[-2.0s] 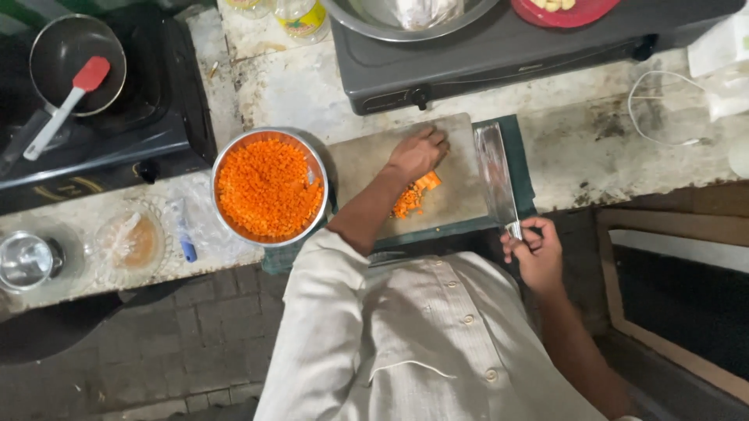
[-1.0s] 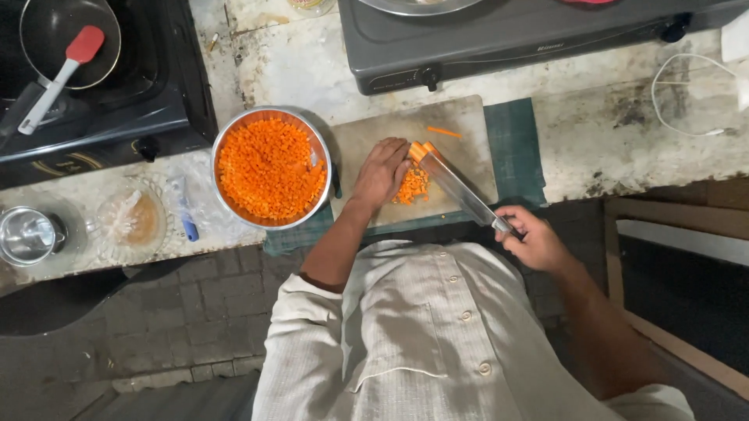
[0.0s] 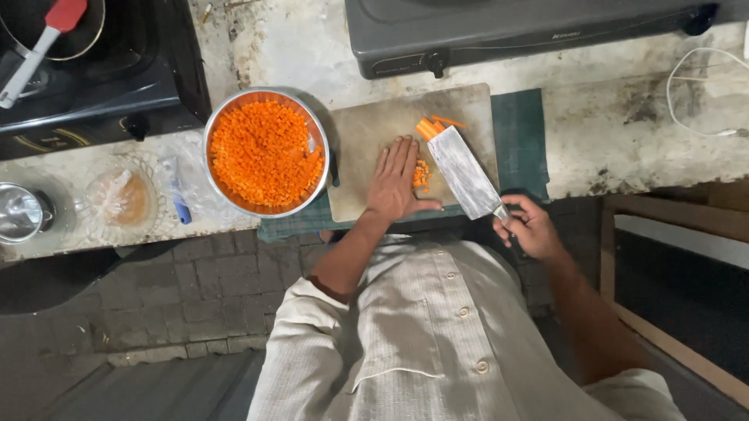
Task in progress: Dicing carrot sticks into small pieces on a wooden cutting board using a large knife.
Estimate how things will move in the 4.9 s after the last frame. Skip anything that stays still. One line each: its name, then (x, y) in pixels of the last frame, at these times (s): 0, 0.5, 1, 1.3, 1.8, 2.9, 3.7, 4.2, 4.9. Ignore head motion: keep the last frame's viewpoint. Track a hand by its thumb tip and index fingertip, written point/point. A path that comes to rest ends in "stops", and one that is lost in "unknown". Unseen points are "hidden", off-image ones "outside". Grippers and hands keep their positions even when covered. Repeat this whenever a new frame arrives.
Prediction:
large steel cleaver: (469, 179) (436, 173) (411, 174) (405, 173) (319, 186) (518, 164) (496, 160) (505, 146) (529, 171)
small pile of diced carrot: (419, 174) (415, 165) (396, 166) (388, 169) hidden hidden hidden hidden hidden
bunch of carrot sticks: (431, 129) (436, 136) (436, 136) (436, 136) (436, 136) (436, 136) (436, 136) (436, 136) (443, 139)
left hand: (442, 211)/(416, 143) (441, 172)/(408, 139) (415, 161)/(399, 141) (409, 160)/(393, 142) (265, 135)/(249, 124) (450, 216)/(449, 212) (303, 193)/(312, 185) (454, 337)/(451, 345) (439, 147)/(454, 136)
right hand: (503, 219)/(499, 202) (457, 215)/(455, 199) (418, 218)/(419, 205) (411, 221)/(411, 208) (346, 233)/(344, 212) (523, 225)/(532, 205) (501, 216)/(507, 197) (511, 209)/(526, 191) (522, 224)/(533, 200)

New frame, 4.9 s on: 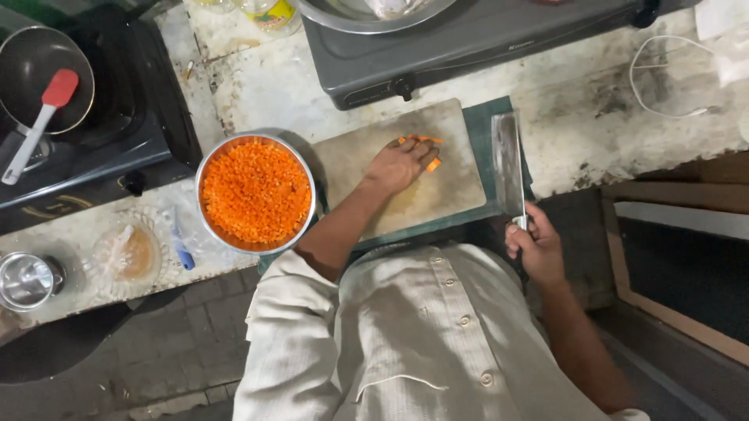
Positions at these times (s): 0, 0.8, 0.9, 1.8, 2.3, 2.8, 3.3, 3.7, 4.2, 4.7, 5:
large steel cleaver: (509, 175) (432, 185) (433, 186) (427, 193) (420, 200) (420, 201) (420, 200) (410, 194) (403, 188) (389, 173) (392, 174)
bunch of carrot sticks: (424, 156) (398, 187) (397, 188) stops
left hand: (421, 163)/(434, 151) (399, 199)/(402, 192) (395, 199)/(399, 193) (416, 210)/(380, 176) (408, 202)/(383, 175) (396, 202)/(392, 189) (394, 201)/(399, 194) (396, 202)/(401, 193) (395, 200)/(399, 192) (394, 199)/(399, 189) (390, 205)/(397, 195)
right hand: (511, 227)/(518, 202) (459, 231)/(454, 207) (460, 232)/(455, 207) (456, 237)/(448, 213) (453, 237)/(442, 214) (454, 241)/(442, 217) (456, 236)/(447, 216) (439, 222)/(434, 211) (439, 223)/(418, 199) (425, 207)/(404, 183) (432, 213)/(412, 188)

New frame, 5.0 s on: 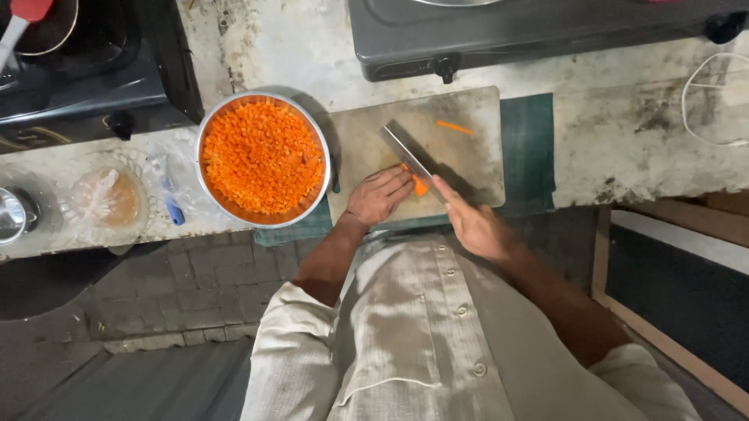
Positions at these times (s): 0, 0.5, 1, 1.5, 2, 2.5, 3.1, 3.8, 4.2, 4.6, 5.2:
large steel cleaver: (418, 164) (426, 182) (402, 161) (420, 185) (416, 177) (403, 170) (415, 181) (422, 158) (454, 167) (467, 170) (484, 169)
bunch of carrot sticks: (417, 182) (418, 185) (417, 187) (414, 187) (414, 186) (412, 187) (410, 187) (406, 172) (411, 173) (413, 175) (443, 179)
single thin carrot stick: (455, 127) (455, 127) (455, 127) (455, 127) (455, 127) (455, 127) (455, 127) (455, 127) (450, 145) (445, 162) (448, 125)
left hand: (407, 194)/(415, 183) (408, 194)/(416, 183) (409, 193)/(414, 184) (407, 192)/(413, 184) (407, 192)/(414, 183) (407, 193)/(413, 186) (409, 192)/(411, 186) (407, 191)/(411, 186) (409, 183)/(393, 140) (412, 188)/(408, 145) (438, 182)/(454, 166)
right hand: (454, 213)/(437, 182) (462, 228)/(445, 198) (430, 203)/(411, 168) (454, 227)/(438, 196) (448, 222)/(431, 191) (439, 208)/(423, 176) (448, 225)/(433, 194) (454, 200)/(444, 168) (485, 212)/(481, 180) (484, 218)/(491, 187) (495, 219)/(507, 187)

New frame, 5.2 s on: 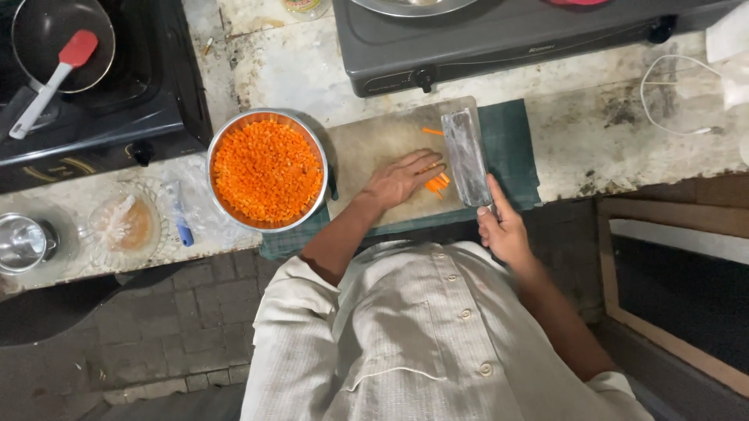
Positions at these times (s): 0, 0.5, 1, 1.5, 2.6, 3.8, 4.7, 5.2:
large steel cleaver: (468, 166) (493, 170) (482, 174) (459, 176) (519, 160) (438, 174) (425, 174) (421, 178)
bunch of carrot sticks: (433, 180) (445, 157) (440, 164) (426, 180) (383, 156) (404, 171) (405, 176) (404, 180)
single thin carrot stick: (433, 131) (443, 142) (453, 154) (463, 165) (470, 169) hidden hidden hidden
left hand: (429, 183)/(442, 168) (441, 163)/(451, 137) (432, 172)/(437, 157) (427, 189)/(422, 168) (414, 167)/(420, 144) (405, 182)/(403, 166) (403, 188)/(402, 168) (412, 193)/(400, 169)
right hand: (484, 211)/(491, 180) (499, 216)/(512, 186) (489, 217)/(496, 186) (471, 219)/(473, 187) (518, 209)/(538, 178) (456, 221)/(454, 187) (446, 227)/(441, 193) (446, 229)/(437, 195)

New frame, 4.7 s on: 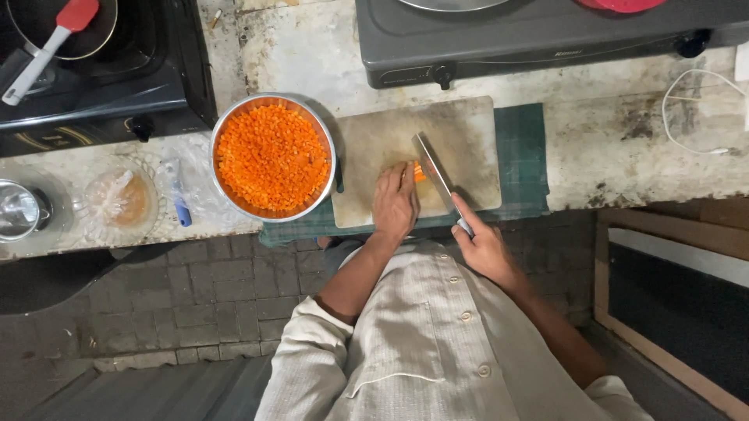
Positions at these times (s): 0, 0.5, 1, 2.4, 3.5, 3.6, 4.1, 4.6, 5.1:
large steel cleaver: (439, 174) (435, 179) (431, 177) (410, 167) (408, 161) (405, 158) (405, 162) (398, 155) (405, 168)
bunch of carrot sticks: (415, 173) (415, 177) (415, 176) (415, 188) stops
left hand: (413, 185)/(413, 165) (421, 191)/(411, 166) (417, 187)/(416, 186) (420, 193)/(420, 194) (421, 196)/(419, 194) (420, 196)/(418, 195) (419, 200)/(416, 192) stops
right hand: (456, 231)/(453, 196) (456, 234)/(449, 198) (461, 224)/(446, 189) (435, 210)/(422, 170) (432, 213)/(423, 175) (428, 206)/(419, 170) (430, 206)/(417, 165) (421, 203)/(412, 164) (429, 216)/(418, 176)

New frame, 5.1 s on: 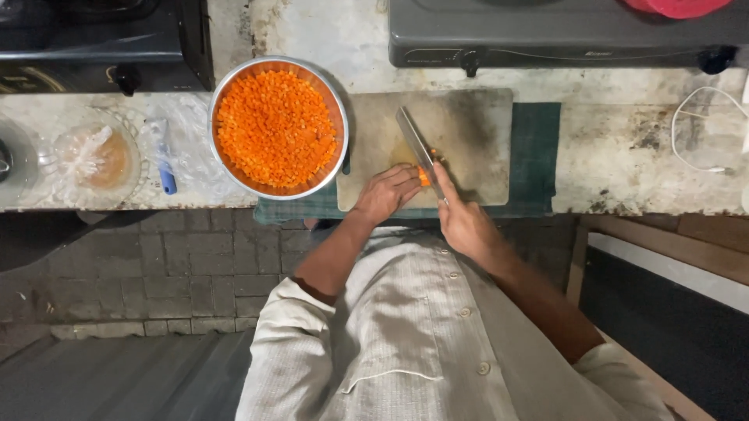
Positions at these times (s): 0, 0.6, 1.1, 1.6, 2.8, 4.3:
large steel cleaver: (423, 154) (417, 148) (414, 143) (415, 150) (407, 145) (408, 155)
right hand: (443, 206)/(436, 164) (440, 197)/(430, 152) (431, 195)/(426, 154) (436, 199)/(427, 154) (427, 200)/(423, 159) (429, 204)/(422, 161)

